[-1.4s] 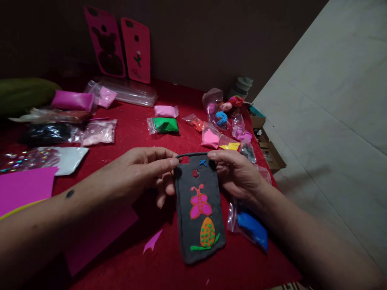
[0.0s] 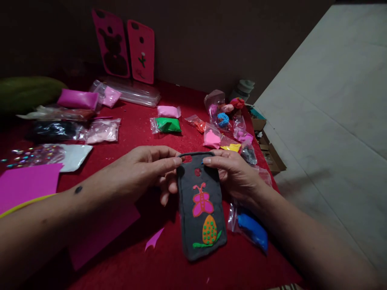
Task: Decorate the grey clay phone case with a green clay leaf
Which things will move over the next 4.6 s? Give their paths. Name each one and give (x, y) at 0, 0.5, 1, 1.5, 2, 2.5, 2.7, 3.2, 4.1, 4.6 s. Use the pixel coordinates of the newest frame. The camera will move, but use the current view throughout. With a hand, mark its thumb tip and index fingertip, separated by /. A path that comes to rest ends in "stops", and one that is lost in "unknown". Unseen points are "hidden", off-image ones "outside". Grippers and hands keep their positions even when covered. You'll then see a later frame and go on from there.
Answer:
grey clay phone case with butterfly: (202, 205) (200, 200) (193, 185) (197, 187) (197, 192) (198, 226) (197, 231) (198, 237) (198, 232) (197, 233)
left hand: (190, 162)/(185, 168) (187, 158)/(183, 163) (177, 144)/(178, 150) (180, 147)/(179, 150) (178, 143)/(180, 148) (191, 173)/(189, 153) (190, 178)/(190, 156) (192, 180)/(192, 158) (189, 189)/(193, 159) (191, 185)/(191, 159)
right hand: (199, 161)/(194, 162) (210, 149)/(211, 154) (206, 150)/(196, 146) (206, 151)/(200, 149) (204, 153)/(200, 150) (202, 174)/(203, 175) (200, 177)/(198, 179) (193, 181)/(196, 183) (198, 177)/(196, 180) (195, 179)/(194, 182)

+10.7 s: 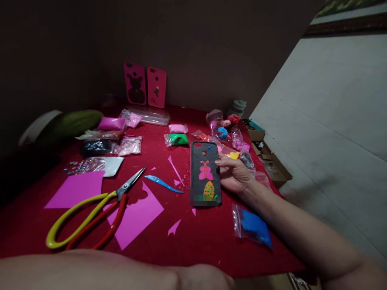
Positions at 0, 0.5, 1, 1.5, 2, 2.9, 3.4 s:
grey clay phone case with butterfly: (206, 174) (205, 175) (205, 173) (202, 174) (201, 181) stops
green gourd: (70, 125) (70, 125) (70, 125) (70, 125) (70, 125) (75, 121) (68, 105)
right hand: (214, 166)/(206, 147) (215, 165)/(206, 146) (218, 169)/(207, 146) (220, 163)/(210, 152) (210, 160)/(207, 155) stops

